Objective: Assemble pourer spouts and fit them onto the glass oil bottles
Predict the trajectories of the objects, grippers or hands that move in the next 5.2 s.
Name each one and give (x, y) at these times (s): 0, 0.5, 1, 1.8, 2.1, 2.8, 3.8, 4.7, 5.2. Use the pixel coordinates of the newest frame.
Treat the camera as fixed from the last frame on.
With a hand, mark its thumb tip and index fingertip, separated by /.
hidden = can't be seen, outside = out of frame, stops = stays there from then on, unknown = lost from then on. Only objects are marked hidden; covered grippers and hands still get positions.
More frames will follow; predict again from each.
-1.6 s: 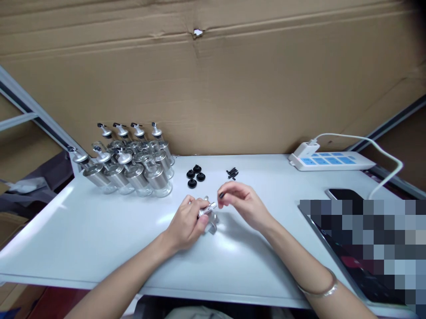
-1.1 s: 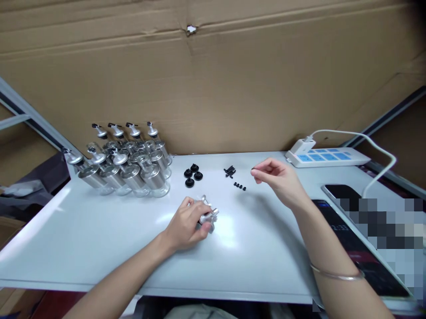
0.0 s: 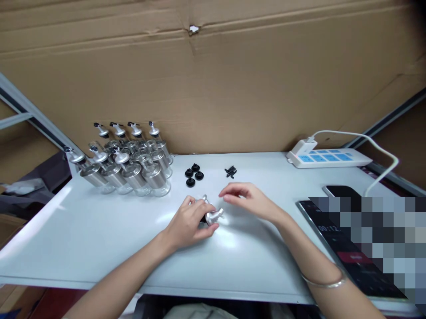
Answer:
silver metal pourer spout: (212, 217) (216, 211) (210, 209) (205, 210) (206, 210) (210, 205) (226, 184) (224, 185) (218, 196)
black ribbed pourer stopper: (204, 219) (209, 211) (203, 209) (198, 210) (198, 210) (204, 205) (180, 182) (181, 180) (184, 181)
left hand: (217, 223)/(216, 212) (215, 222)/(214, 206) (209, 216)/(209, 206) (197, 205)/(197, 213) (199, 197)/(195, 214) (203, 201)/(201, 209) (181, 186)/(179, 180) (183, 190)/(187, 180) (188, 191)/(194, 186)
right hand: (223, 196)/(222, 200) (213, 198)/(232, 221) (212, 203)/(222, 220) (205, 213)/(211, 222) (207, 214)/(211, 213) (211, 200)/(225, 217) (227, 180)/(229, 198) (227, 180)/(228, 198) (222, 199)/(217, 201)

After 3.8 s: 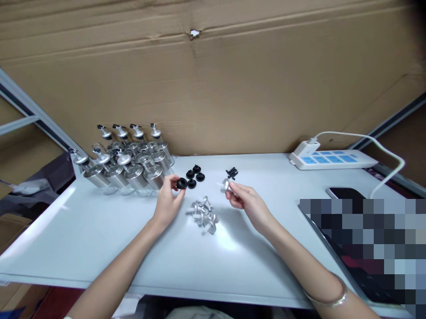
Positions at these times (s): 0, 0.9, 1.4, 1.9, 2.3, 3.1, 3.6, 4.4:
silver metal pourer spout: (226, 185) (224, 187) (219, 197) (220, 224) stops
left hand: (182, 187)/(180, 181) (184, 191)/(188, 181) (189, 192)/(195, 187) (202, 204)/(208, 194) (198, 201)/(202, 187) (130, 157)/(126, 155) (130, 156)/(125, 154) unknown
right hand: (228, 181)/(229, 199) (227, 181)/(229, 200) (223, 201)/(218, 203) (225, 216)/(216, 206) (222, 209)/(222, 207) (222, 196)/(217, 193) stops

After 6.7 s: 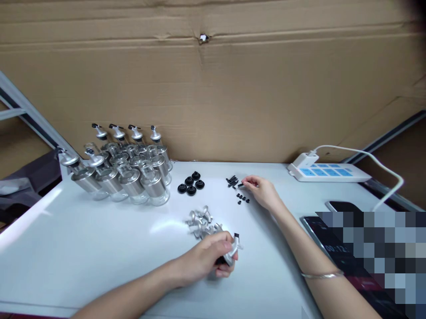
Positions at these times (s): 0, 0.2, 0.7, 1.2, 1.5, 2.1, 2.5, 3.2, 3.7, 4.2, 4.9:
silver metal pourer spout: (232, 251) (233, 252) (229, 243) (230, 244) (226, 238) (228, 241) (229, 240) (226, 233) (224, 230) (219, 225) (216, 220)
black ribbed pourer stopper: (222, 260) (222, 261) (218, 253) (218, 256) (215, 249) (218, 252) (218, 251) (218, 241) (216, 238) (210, 231) (209, 226)
left hand: (237, 244)/(227, 253) (238, 245)/(229, 254) (232, 236)/(224, 245) (232, 235)/(226, 248) (228, 231)/(225, 243) (233, 237)/(227, 245) (233, 237)/(227, 245) (226, 220)/(222, 233) (222, 215)/(221, 230) (215, 208)/(218, 225) (224, 229)/(219, 217)
right hand: (244, 182)/(242, 185) (241, 183)/(237, 183) (241, 187)/(235, 188) (237, 190)/(233, 186) (236, 191)/(233, 183) (237, 191)/(230, 187) (235, 193)/(230, 193) (235, 192)/(229, 191) (238, 188)/(231, 187) (227, 209)/(221, 212) (224, 206)/(225, 213)

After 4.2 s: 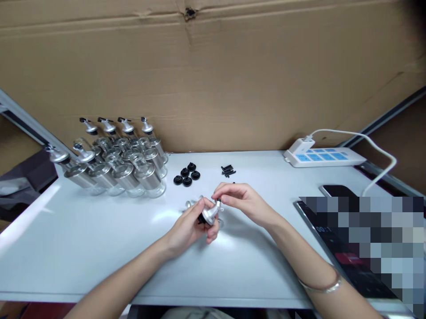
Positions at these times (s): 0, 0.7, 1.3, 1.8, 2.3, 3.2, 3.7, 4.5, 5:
silver metal pourer spout: (212, 213) (210, 209) (209, 201) stops
left hand: (207, 197)/(212, 213) (217, 216)/(212, 206) (208, 198)/(211, 206) (204, 196)/(211, 207) (209, 204)/(212, 207) (205, 199)/(210, 202) (205, 199)/(211, 203) (209, 200)/(211, 203) (210, 201)/(212, 203)
right hand: (219, 197)/(214, 201) (217, 195)/(218, 202) (218, 191)/(218, 199) (220, 196)/(215, 200) (219, 193)/(226, 209) (240, 175)/(240, 172) (245, 189)/(239, 191) (239, 186)/(236, 180) (233, 189)/(230, 188)

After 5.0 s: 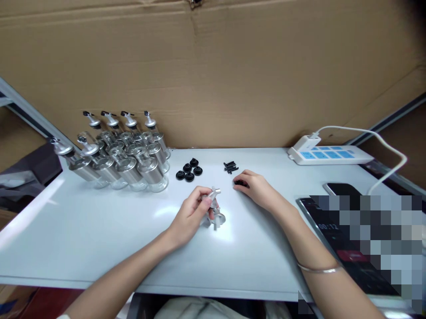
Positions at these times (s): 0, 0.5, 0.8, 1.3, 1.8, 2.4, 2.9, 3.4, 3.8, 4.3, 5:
silver metal pourer spout: (211, 196) (212, 195) (213, 197) (216, 200) (219, 189) (212, 200) (209, 205) (206, 207) (206, 204) (208, 203) (214, 207)
black ribbed pourer stopper: hidden hidden hidden hidden (213, 191) (206, 199) (204, 202) (200, 206) (201, 204) (202, 203) (207, 206)
left hand: (213, 196)/(214, 198) (213, 196)/(214, 198) (213, 198)/(215, 198) (216, 202)/(217, 200) (213, 205)/(211, 190) (208, 205)/(208, 196) (208, 208)/(202, 198) (203, 206)/(196, 210) (199, 195)/(196, 212) (202, 198)/(197, 208) (209, 208)/(204, 207)
right hand: (235, 185)/(232, 184) (239, 191)/(234, 194) (238, 194)/(233, 193) (223, 194)/(219, 189) (224, 188)/(226, 187) (213, 199)/(216, 209) (209, 203)/(211, 214) (207, 210)/(205, 215) (212, 208)/(208, 207) (214, 203)/(211, 206) (213, 202)/(220, 216)

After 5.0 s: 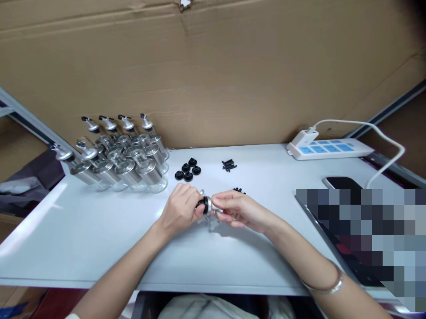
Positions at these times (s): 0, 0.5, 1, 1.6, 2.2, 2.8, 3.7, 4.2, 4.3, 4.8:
silver metal pourer spout: (210, 206) (210, 202) (206, 198) (205, 196) (214, 185) (228, 170) (211, 201) (210, 204) stops
black ribbed pourer stopper: (204, 205) (203, 202) (199, 197) (199, 194) (196, 182) stops
left hand: (205, 206)/(202, 206) (204, 205)/(204, 199) (199, 198)/(198, 193) (196, 191)/(197, 194) (195, 183)/(194, 182) (197, 177)/(202, 177) (189, 179)/(197, 175) (180, 189)/(187, 187) (181, 190)/(188, 188) (169, 185)/(175, 181)
right hand: (209, 200)/(217, 214) (212, 199)/(212, 215) (207, 201)/(208, 213) (209, 199)/(208, 203) (223, 186)/(214, 181) (235, 176)/(228, 166) (215, 200)/(214, 204) (216, 205)/(216, 214) (217, 204)/(216, 213) (218, 197)/(214, 203)

